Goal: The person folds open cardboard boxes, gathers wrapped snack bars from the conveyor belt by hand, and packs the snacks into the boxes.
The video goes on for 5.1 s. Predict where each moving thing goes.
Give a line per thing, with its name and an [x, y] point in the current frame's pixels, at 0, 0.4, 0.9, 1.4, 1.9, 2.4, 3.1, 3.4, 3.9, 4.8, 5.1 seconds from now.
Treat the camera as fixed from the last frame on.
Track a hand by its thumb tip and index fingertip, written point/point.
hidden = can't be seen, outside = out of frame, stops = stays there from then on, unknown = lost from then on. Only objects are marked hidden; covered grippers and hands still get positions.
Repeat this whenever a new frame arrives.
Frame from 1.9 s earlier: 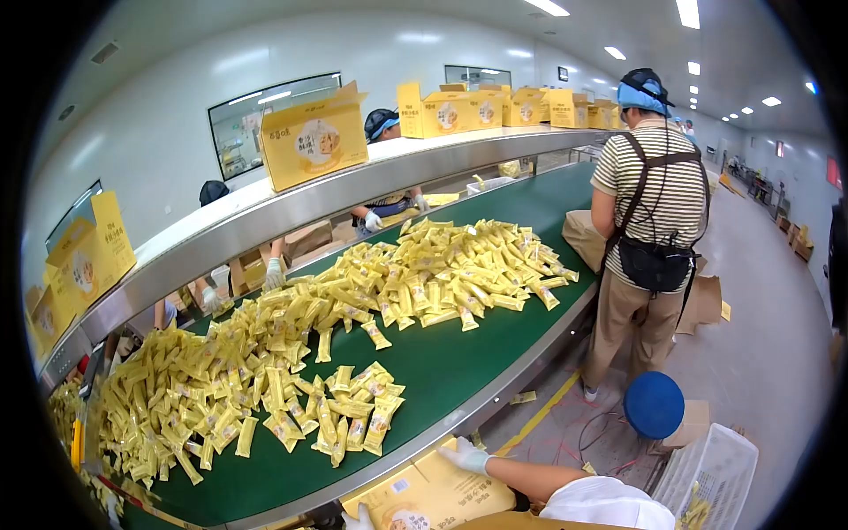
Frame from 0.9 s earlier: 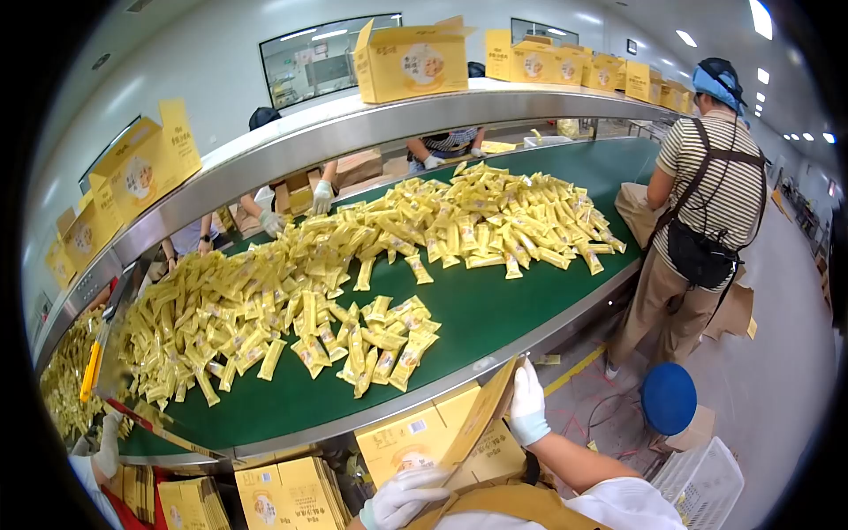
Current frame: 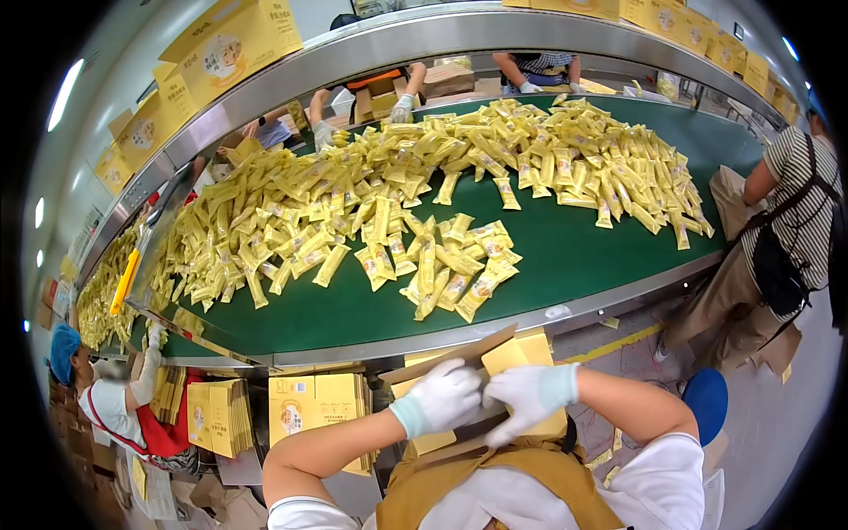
yellow cardboard box: [470, 391] [481, 383] [480, 363] [497, 381] [486, 385] stops
bunch of yellow snack bars: hidden hidden hidden hidden hidden [429, 278] [432, 260] [426, 288] [429, 293] [405, 313] [462, 293]
bunch of yellow snack bars: hidden hidden hidden hidden hidden [484, 282] [482, 264] [507, 286] [521, 277] [549, 269] [497, 302]
left hand: [469, 409]/[462, 398] [469, 389]/[460, 360] [461, 404]/[445, 325] [438, 389]/[465, 382] [453, 377]/[441, 387] [445, 390]/[433, 367] [441, 294]/[432, 268] [427, 315]/[434, 293] [430, 295]/[415, 274] [408, 334]/[390, 320] [464, 315]/[449, 296]
right hand: [498, 441]/[490, 393] [504, 394]/[548, 312] [559, 329]/[551, 322] [530, 385]/[560, 327] [505, 391]/[525, 334] [522, 376]/[522, 354] [487, 283]/[487, 257] [513, 299]/[508, 264] [529, 304]/[524, 271] [551, 281]/[556, 254] [508, 306]/[498, 287]

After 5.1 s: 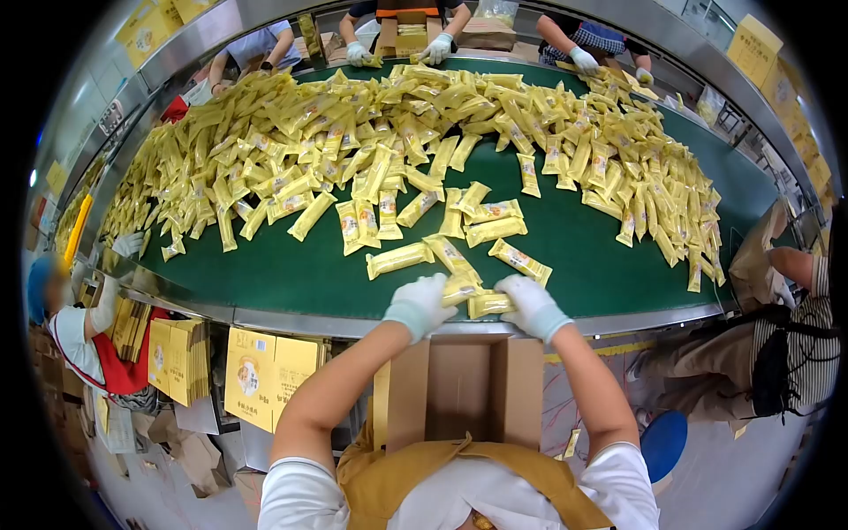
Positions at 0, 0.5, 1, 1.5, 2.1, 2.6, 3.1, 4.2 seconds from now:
bunch of yellow snack bars: [457, 289] [419, 296] [405, 290] [402, 302] [405, 276] [397, 288] [398, 272] [468, 372]
bunch of yellow snack bars: [493, 303] [511, 250] [510, 262] [484, 250] [474, 293] [509, 281] [519, 261] [443, 424]
left hand: [453, 314]/[440, 286] [403, 306]/[413, 284] [405, 310]/[403, 274] [406, 332]/[390, 278] [397, 303]/[401, 250] [395, 319]/[389, 273] [407, 303]/[381, 242] [471, 378]/[491, 344]
right hand: [504, 312]/[499, 289] [518, 271]/[527, 250] [513, 284]/[522, 251] [466, 265]/[485, 249] [488, 326]/[485, 285] [517, 312]/[518, 268] [510, 285]/[542, 230] [452, 424]/[447, 409]

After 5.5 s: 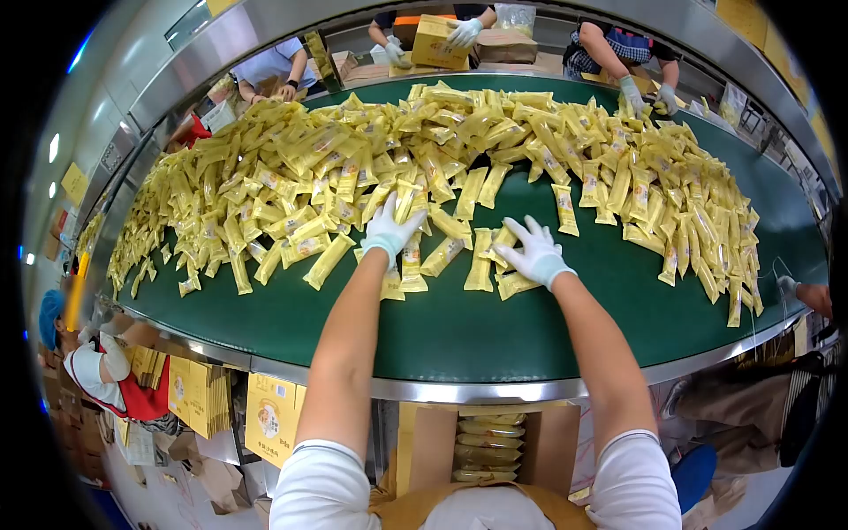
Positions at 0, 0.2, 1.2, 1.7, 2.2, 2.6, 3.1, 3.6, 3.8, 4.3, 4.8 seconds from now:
bunch of yellow snack bars: [404, 245] [423, 266] [440, 336] [436, 359] [404, 304] [418, 308] [420, 325] [484, 280] [525, 297] [474, 336] [453, 341]
bunch of yellow snack bars: [511, 265] [510, 279] [566, 344] [554, 353] [535, 322] [543, 330] [546, 339] [517, 328] [535, 354] [544, 359] [562, 336]
left hand: [424, 219]/[394, 196] [443, 255]/[431, 220] [437, 346]/[431, 314] [430, 373]/[419, 347] [401, 331]/[382, 300] [406, 326]/[395, 302] [425, 359]/[400, 298] [502, 299]/[498, 285] [530, 329]/[511, 297] [473, 374]/[460, 317] [460, 371]/[430, 303]
right hand: [498, 253]/[511, 223] [491, 268]/[504, 242] [567, 369]/[574, 343] [572, 367]/[568, 344] [546, 327]/[542, 309] [557, 330]/[554, 318] [557, 374]/[558, 321] [532, 357]/[526, 307] [547, 385]/[547, 339] [552, 397]/[561, 347] [548, 370]/[582, 296]

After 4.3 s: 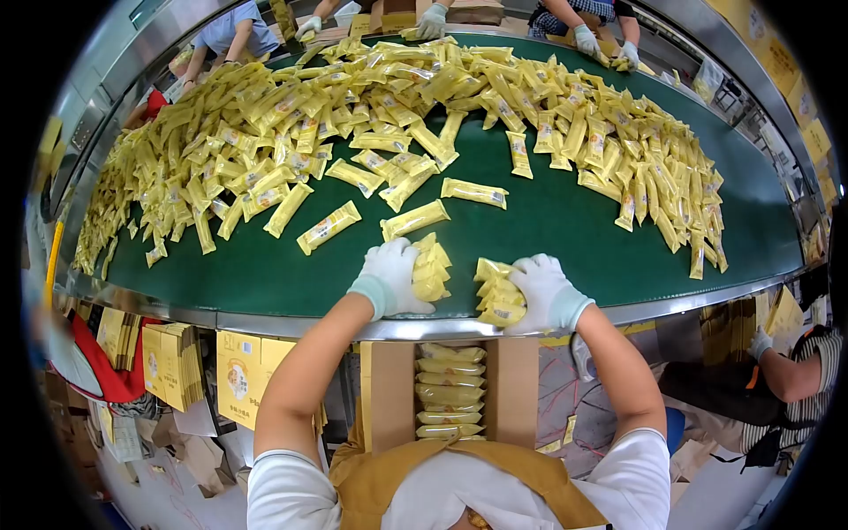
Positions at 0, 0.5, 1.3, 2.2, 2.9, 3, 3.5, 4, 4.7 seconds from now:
bunch of yellow snack bars: [428, 269] [407, 273] [469, 388] [453, 367] [453, 367] [453, 367] [453, 367] [453, 367] hidden
bunch of yellow snack bars: [500, 293] [515, 267] [437, 425] [452, 413] [452, 413] [452, 413] [452, 413] [452, 413] hidden
bunch of yellow snack bars: hidden [329, 226] [329, 226] [329, 226] [379, 252] [384, 265] [392, 226] [417, 278] [449, 377]
bunch of yellow snack bars: hidden [473, 194] [473, 194] [473, 194] [465, 252] [479, 270] [505, 228] [480, 266] [438, 437]
left hand: [429, 307]/[414, 252] [416, 305]/[384, 237] [464, 412]/[470, 344] [338, 257]/[346, 244] [390, 279]/[380, 242] [385, 298]/[381, 263] [399, 244]/[376, 237] [413, 302]/[416, 255] [437, 415]/[426, 343]
right hand: [509, 329]/[515, 280] [501, 298]/[533, 227] [429, 422]/[414, 397] [516, 278]/[497, 270] [451, 285]/[446, 254] [475, 304]/[470, 273] [504, 250]/[525, 241] [492, 290]/[495, 250] [456, 445]/[441, 436]

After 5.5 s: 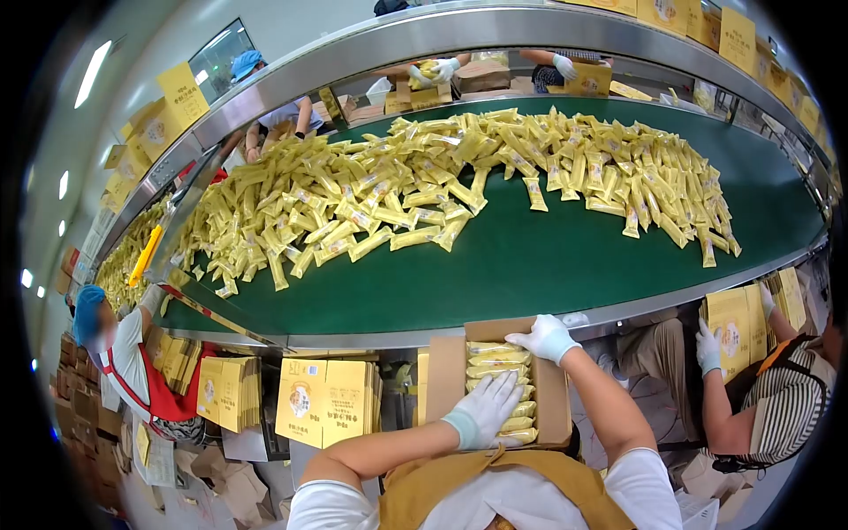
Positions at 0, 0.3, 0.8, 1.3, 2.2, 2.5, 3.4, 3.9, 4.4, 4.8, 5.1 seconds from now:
yellow cardboard box: [500, 387] [506, 398] [500, 326] [394, 7] hidden hidden hidden outside outside outside hidden
yellow cardboard box: hidden hidden [493, 400] [493, 400] [493, 400] [493, 400] [493, 400] [486, 394] [484, 400] [539, 389] [532, 396]
heap of yellow snack bars: hidden hidden hidden [401, 169] [429, 220] [424, 223] [481, 262] stops
left hand: [516, 434]/[519, 385] [430, 390]/[428, 362] [478, 394]/[458, 358] [350, 78]/[338, 59] [343, 214]/[324, 216] [393, 208]/[377, 199] [453, 259]/[436, 232] [435, 367]/[409, 364] [363, 383]/[404, 376] [441, 457]/[477, 455] [440, 465]/[463, 453]
right hand: [506, 339]/[525, 334] [541, 350]/[538, 341] [559, 310]/[567, 317] [506, 16]/outside [519, 181]/[526, 174] [456, 183]/[461, 174] [517, 241]/[527, 222] [532, 351]/[555, 352] [587, 360]/[593, 334] [603, 352]/[611, 328] [572, 376]/[578, 357]

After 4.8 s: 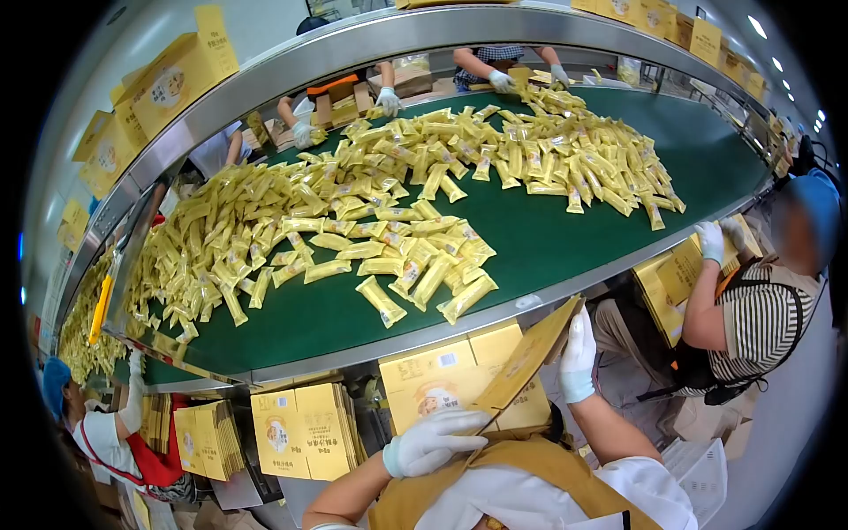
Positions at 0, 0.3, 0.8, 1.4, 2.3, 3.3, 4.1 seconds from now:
yellow cardboard box: [523, 367] [519, 375] [450, 391] [441, 376] [437, 392] [424, 384] [424, 384]
heap of yellow snack bars: [431, 265] [431, 265] [431, 265] [431, 265] [431, 265] [431, 265] [400, 276]
left hand: [450, 453]/[482, 444] [450, 462]/[469, 444] [453, 424]/[433, 421] [466, 422]/[457, 352] [411, 399]/[408, 399] [379, 337]/[368, 309] [375, 315]/[369, 283]
right hand: [576, 320]/[577, 298] [552, 349]/[553, 331] [470, 428]/[477, 395] [471, 384]/[503, 328] [461, 394]/[469, 338] [471, 312]/[480, 279] [434, 312]/[419, 279]

